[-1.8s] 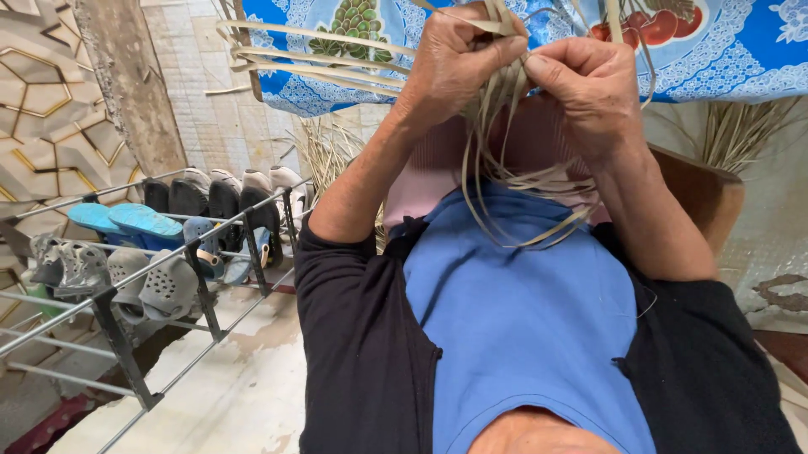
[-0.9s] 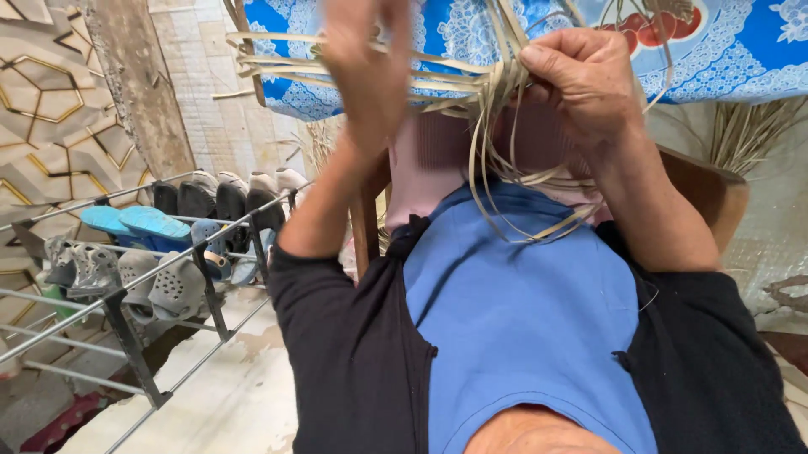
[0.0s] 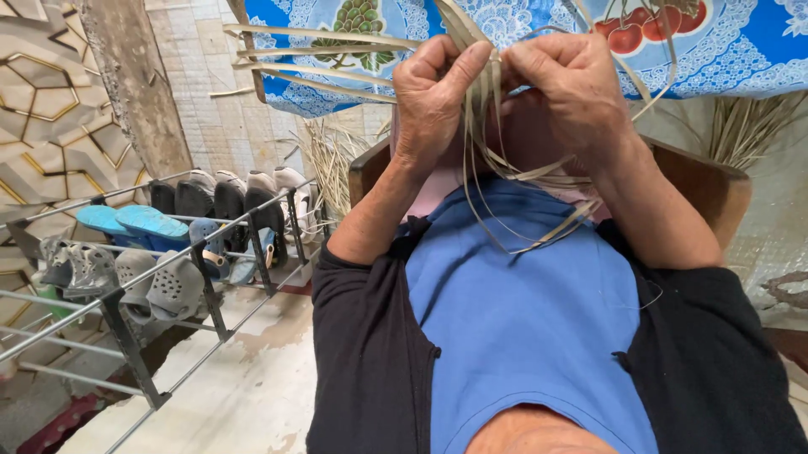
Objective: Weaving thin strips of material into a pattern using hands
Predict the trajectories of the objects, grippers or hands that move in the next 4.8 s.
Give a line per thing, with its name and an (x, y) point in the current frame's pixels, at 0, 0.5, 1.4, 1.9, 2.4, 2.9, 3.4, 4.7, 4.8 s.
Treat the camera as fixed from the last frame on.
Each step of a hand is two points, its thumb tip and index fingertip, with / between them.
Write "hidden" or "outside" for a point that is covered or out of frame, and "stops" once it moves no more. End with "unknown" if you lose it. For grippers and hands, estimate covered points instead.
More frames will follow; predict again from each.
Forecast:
bunch of partly woven palm strips: (485, 78) (489, 82) (481, 94) (484, 99) (487, 97) (485, 100) (485, 98) (494, 98) (493, 99)
left hand: (485, 45)/(465, 76) (489, 47)/(483, 64) (499, 47)/(488, 59) (499, 64)/(496, 65) (501, 50)/(495, 65) (508, 41)/(489, 61) (512, 35)/(495, 53) (509, 61)/(499, 59) (501, 69)/(495, 66)
right hand: (508, 45)/(496, 70) (506, 64)/(504, 62) (491, 89)/(494, 76) (499, 74)/(508, 66) (501, 72)/(507, 67) (497, 81)/(502, 72) (500, 78)/(504, 69) (508, 70)/(514, 60) (506, 74)/(511, 64)

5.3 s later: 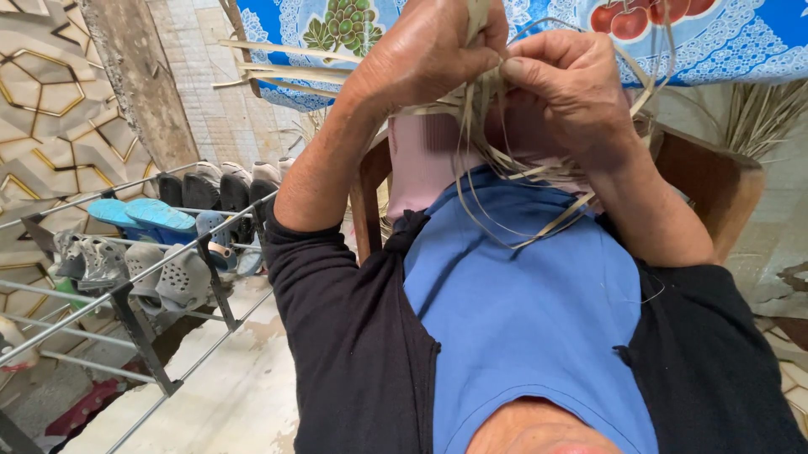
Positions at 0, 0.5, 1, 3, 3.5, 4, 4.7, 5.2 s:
bunch of partly woven palm strips: (485, 91) (481, 92) (479, 94) (467, 40) (480, 49) (489, 56) (493, 57) (501, 58)
single long palm strip: hidden hidden hidden hidden hidden outside (540, 9) (568, 18)
left hand: (485, 63)/(491, 59) (490, 53)/(468, 66) (488, 49)/(484, 57) outside outside outside/(503, 2) (499, 2)/(494, 27) (505, 16)/outside

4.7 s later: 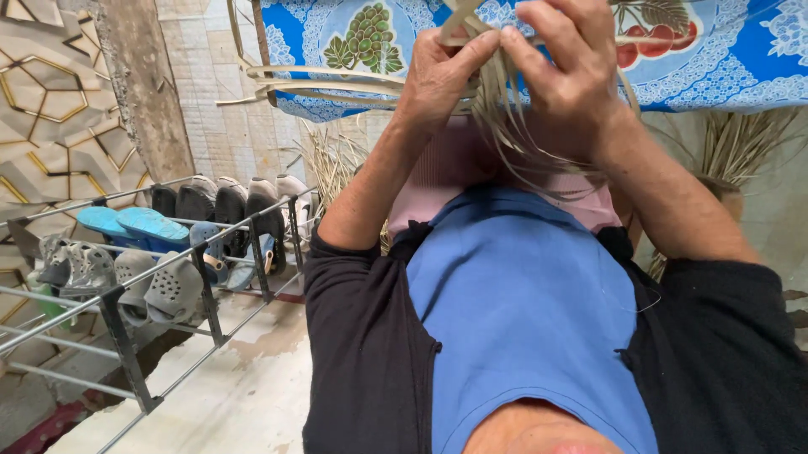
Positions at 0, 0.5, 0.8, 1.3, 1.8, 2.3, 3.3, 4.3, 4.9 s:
bunch of partly woven palm strips: (492, 81) (498, 84) (496, 90) (512, 86) (497, 89) (486, 101) (489, 106) stops
single long palm strip: (535, 40) (557, 52) (548, 62) (516, 51) (544, 58) (535, 50) (539, 58) (542, 63) (542, 65)
left hand: (498, 35)/(493, 56) (502, 47)/(502, 29) (500, 53)/(478, 50) (225, 69)/(227, 56) (481, 66)/(473, 62) (478, 75)/(476, 75) (486, 82)/(470, 97) (479, 89)/(473, 93) (475, 91)/(476, 96)
right hand: (514, 54)/(510, 34) (513, 62)/(522, 48) (505, 60)/(512, 52) (526, 45)/(532, 47) (509, 55)/(512, 59) (495, 79)/(499, 66) (501, 79)/(500, 67) (500, 78)/(506, 74) (496, 80)/(502, 74)

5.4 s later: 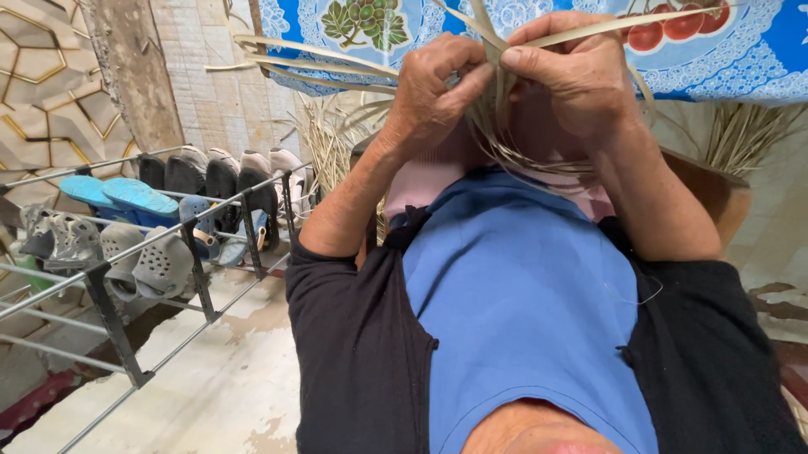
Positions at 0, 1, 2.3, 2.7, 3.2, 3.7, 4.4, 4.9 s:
bunch of partly woven palm strips: (495, 88) (485, 88) (495, 91) (496, 96) (495, 84) (501, 75) stops
single long palm strip: (553, 38) (592, 7) (580, 39) (565, 37) (558, 10) (556, 9) (554, 9) (559, 15)
left hand: (489, 64)/(477, 79) (480, 49)/(468, 66) (497, 44)/(497, 54) (487, 42)/(478, 57) (484, 38)/(479, 48) (493, 40)/(492, 54) (494, 41)/(466, 68) (491, 41)/(495, 47)
right hand: (502, 54)/(509, 48) (495, 68)/(494, 61) (520, 65)/(522, 80) (504, 96)/(497, 95) (518, 86)/(518, 95) (519, 22)/(490, 11) (517, 22)/(521, 26) (508, 39)/(515, 33)

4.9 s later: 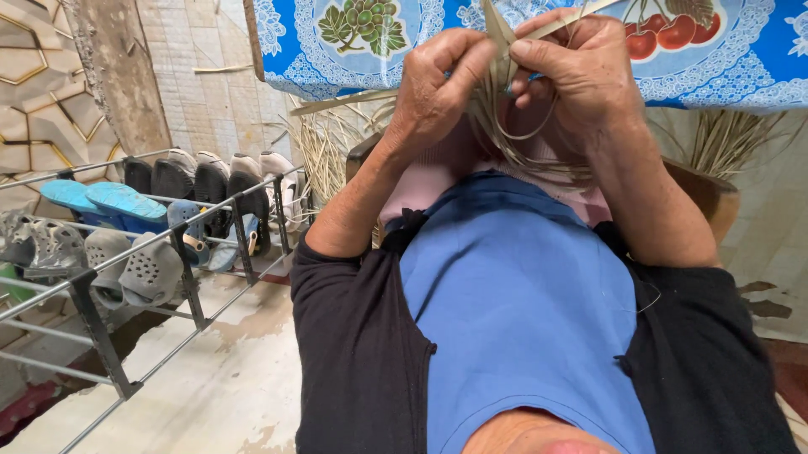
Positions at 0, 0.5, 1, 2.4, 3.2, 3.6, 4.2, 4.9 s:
bunch of partly woven palm strips: (496, 78) (493, 90) (495, 83) (495, 96) (492, 96) (496, 101) (497, 92) (486, 91)
single long palm strip: (558, 23) (605, 5) (555, 15) hidden (563, 18) (579, 31) (557, 22) (577, 23)
left hand: (491, 47)/(494, 53) (493, 63)/(498, 47) (488, 58)/(491, 57) (486, 62)/(487, 65) (497, 55)/(490, 69) (510, 68)/(506, 64) (501, 53)/(492, 70) (503, 40)/(504, 52)
right hand: (507, 45)/(514, 39) (488, 42)/(478, 35) (545, 50)/(555, 75) (499, 55)/(512, 67) (507, 82)/(515, 90) (522, 94)/(517, 85) (543, 52)/(536, 58) (512, 56)/(525, 57)

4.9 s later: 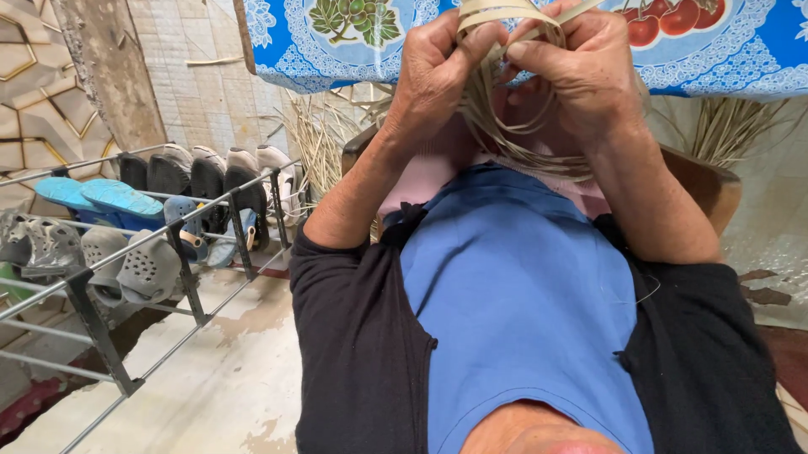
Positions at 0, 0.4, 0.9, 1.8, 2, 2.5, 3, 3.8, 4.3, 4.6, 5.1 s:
bunch of partly woven palm strips: (481, 83) (481, 85) (484, 86) (495, 80) (499, 79) (506, 83) (505, 83) (515, 81) (516, 77) (521, 74) (514, 73)
single long palm strip: (574, 11) (573, 18) (582, 21) (596, 11) (600, 11) (594, 26) (593, 26) (615, 10) (631, 10) (557, 16) (552, 28)
left hand: (498, 30)/(499, 43) (497, 38)/(498, 34) (496, 44)/(477, 55) (500, 41)/(487, 57) (507, 38)/(501, 54) (518, 40)/(514, 45) (518, 41)/(515, 43) (530, 50)/(515, 55) (521, 40)/(536, 24) (528, 45)/(524, 50) (520, 39)/(516, 39)
right hand: (508, 47)/(521, 47) (503, 46)/(522, 48) (506, 43)/(525, 45) (528, 40)/(534, 46) (532, 38)/(537, 44) (527, 64)/(550, 33) (538, 60)/(550, 33) (544, 37)/(549, 34) (551, 40)/(548, 48) (565, 5)/(570, 15) (564, 14)/(568, 23)

